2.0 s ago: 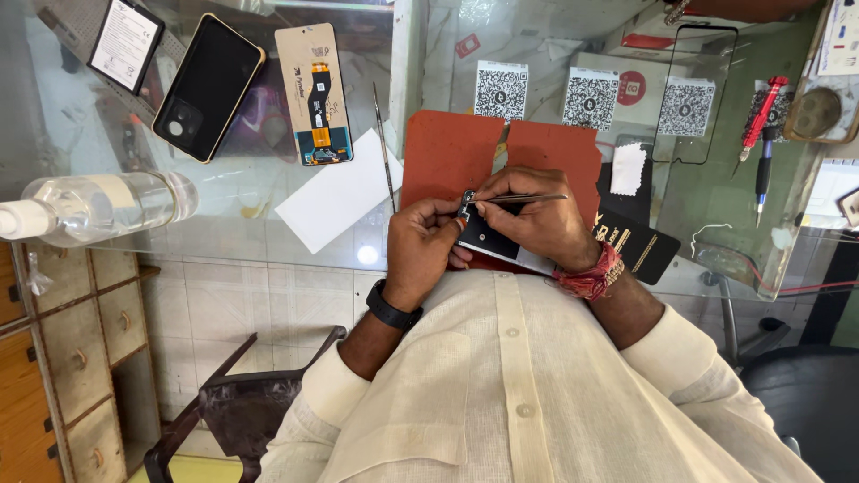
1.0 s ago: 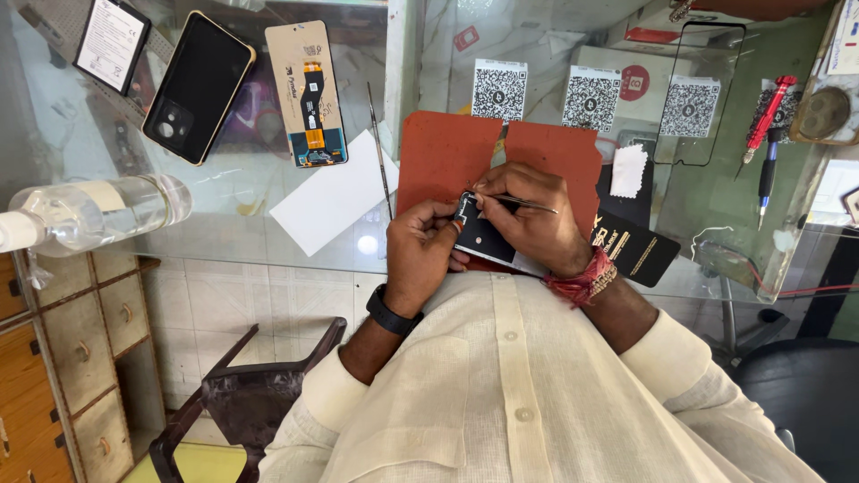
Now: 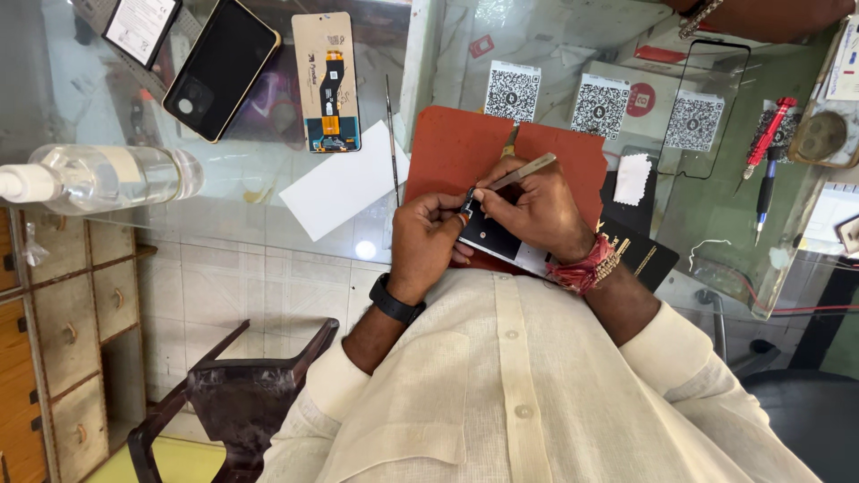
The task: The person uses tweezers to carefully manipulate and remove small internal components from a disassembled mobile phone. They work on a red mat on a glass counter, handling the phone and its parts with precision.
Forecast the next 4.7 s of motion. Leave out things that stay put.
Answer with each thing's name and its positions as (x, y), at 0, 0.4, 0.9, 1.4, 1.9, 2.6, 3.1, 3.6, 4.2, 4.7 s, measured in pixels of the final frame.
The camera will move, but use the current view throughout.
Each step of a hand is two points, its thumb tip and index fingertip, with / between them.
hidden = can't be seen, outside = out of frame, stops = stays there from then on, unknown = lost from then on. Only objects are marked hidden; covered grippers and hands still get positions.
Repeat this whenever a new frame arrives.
metal tweezers: (515, 176) (514, 162) (503, 161) (517, 160) (517, 163) (517, 157) (530, 196) (528, 192) (533, 157) (535, 150)
disassembled mobile phone: (513, 241) (513, 242) (514, 243) (517, 240) (518, 238) (516, 233) (515, 236) (519, 236) (524, 193) (524, 193)
left hand: (462, 214)/(467, 203) (460, 214)/(465, 203) (461, 212)/(466, 202) (464, 209)/(469, 200) (467, 206)/(472, 199) (466, 208)/(471, 201) (465, 211)/(470, 198) (467, 208)/(474, 200) (471, 168)/(480, 156) (472, 165)/(480, 159)
right hand: (477, 192)/(481, 190) (477, 180)/(484, 184) (470, 184)/(481, 191) (477, 176)/(486, 186) (478, 176)/(487, 186) (480, 169)/(490, 182) (488, 200)/(490, 190) (488, 193)/(491, 189) (492, 156)/(495, 151) (493, 148)/(498, 147)

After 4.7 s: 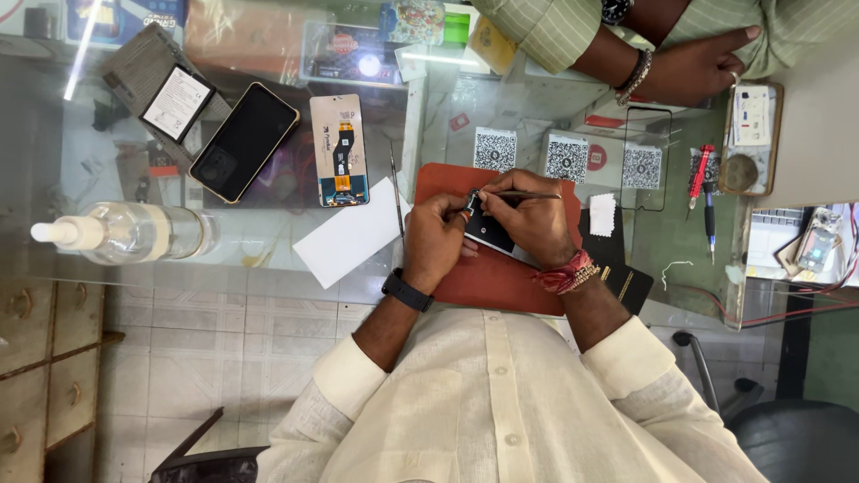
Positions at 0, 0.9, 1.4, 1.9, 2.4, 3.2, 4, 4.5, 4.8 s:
metal tweezers: (519, 195) (518, 199) (515, 190) (494, 157) (497, 159) (522, 163) (522, 192) (519, 195) (513, 179)
right hand: (484, 195)/(488, 194) (483, 198)/(487, 195) (479, 194)/(483, 195) (469, 173)/(481, 180) (470, 174)/(482, 183) (486, 168)/(494, 174) (488, 196)/(487, 185) (485, 200)/(487, 193) (484, 188)/(483, 187)

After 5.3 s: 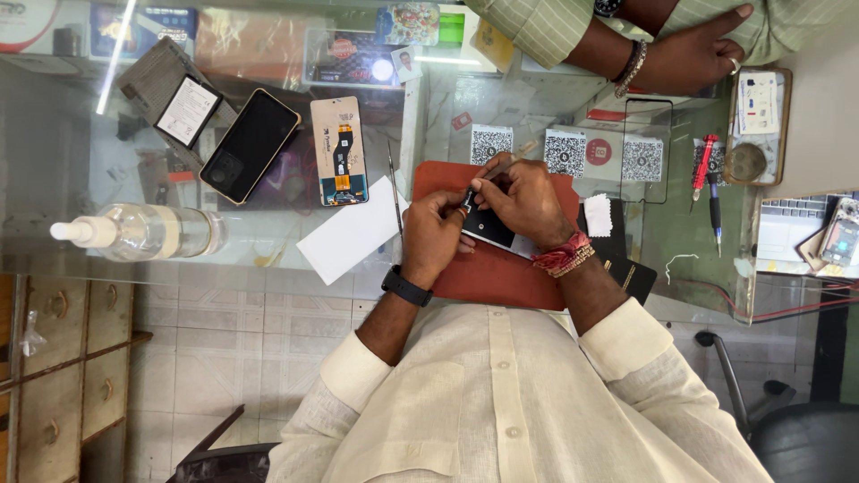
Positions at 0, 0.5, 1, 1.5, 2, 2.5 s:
metal tweezers: (498, 170) (500, 155) (514, 203) (513, 216) (511, 220) (509, 223)
left hand: (463, 209)/(470, 199) (463, 209)/(468, 199) (465, 223)/(467, 212) stops
right hand: (475, 181)/(479, 183) (477, 171)/(483, 173) (485, 200)/(484, 189) (482, 214)/(488, 207) stops

